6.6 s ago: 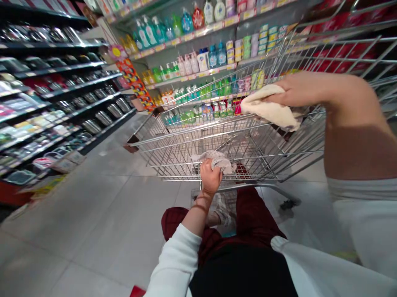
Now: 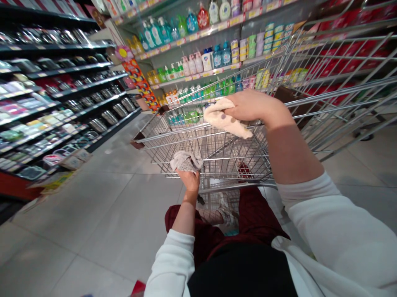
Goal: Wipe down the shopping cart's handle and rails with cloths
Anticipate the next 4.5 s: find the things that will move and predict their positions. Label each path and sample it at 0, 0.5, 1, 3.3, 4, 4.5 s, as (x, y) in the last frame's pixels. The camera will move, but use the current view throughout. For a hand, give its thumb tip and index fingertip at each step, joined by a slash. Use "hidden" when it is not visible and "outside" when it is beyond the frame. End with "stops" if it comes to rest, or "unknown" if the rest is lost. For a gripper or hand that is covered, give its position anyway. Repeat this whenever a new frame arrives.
grey cloth: (185, 162) (191, 175) (147, 134) (161, 122) (186, 126) (190, 123)
left hand: (194, 170)/(190, 161) (198, 183)/(197, 177) (164, 142)/(148, 129) (167, 129)/(163, 123) (177, 119)/(177, 122) (181, 116)/(180, 118)

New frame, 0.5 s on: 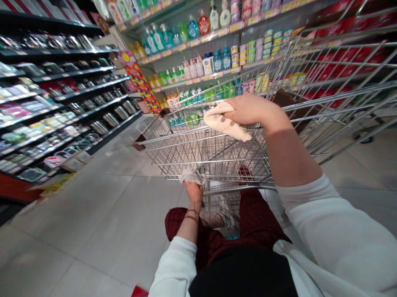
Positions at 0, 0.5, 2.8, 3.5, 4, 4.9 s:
grey cloth: (192, 177) (149, 136) (163, 124) (187, 128) (191, 125) (191, 121)
cream spotted cloth: (226, 122) (225, 122) (226, 121) (222, 122) (225, 118) (229, 108)
left hand: (199, 185)/(197, 178) (166, 143)/(151, 131) (168, 131)/(165, 125) (179, 121)/(179, 124) (183, 118)/(181, 120) (185, 114)/(177, 105)

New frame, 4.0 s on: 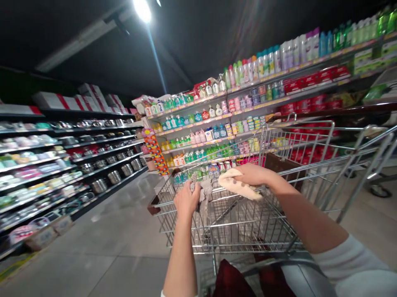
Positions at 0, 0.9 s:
cream spotted cloth: (238, 184) (240, 174)
left hand: (197, 184)/(194, 185) (199, 181)/(192, 173)
right hand: (236, 179)/(232, 180) (239, 172)/(237, 170)

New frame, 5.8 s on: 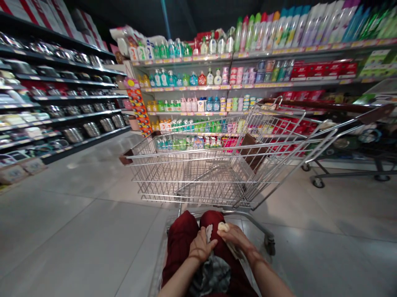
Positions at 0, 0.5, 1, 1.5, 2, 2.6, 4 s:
grey cloth: (212, 269) (209, 259) (205, 246) (205, 163) (199, 165) (200, 161) (197, 163)
cream spotted cloth: hidden (234, 277) (256, 230) (249, 147) (243, 148) (232, 142) (214, 172)

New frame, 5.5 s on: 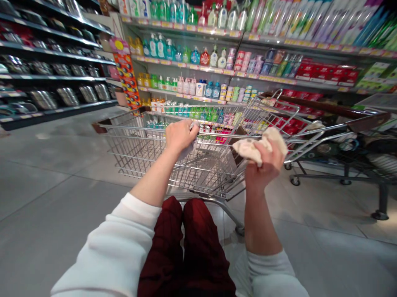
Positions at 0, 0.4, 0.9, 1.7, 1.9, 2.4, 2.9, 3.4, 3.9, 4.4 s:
cream spotted cloth: (261, 147) (239, 162) (247, 165) (242, 170) (238, 176) (277, 157) (252, 177) (245, 129) (209, 167) (254, 132)
right hand: (250, 158)/(249, 144) (230, 171)/(226, 162) (249, 169)/(247, 160) (234, 184)/(226, 172) (238, 183)/(235, 172) (259, 166)/(268, 151) (247, 185)/(244, 174) (228, 150)/(226, 130) (207, 176)/(198, 170) (239, 149)/(239, 136)

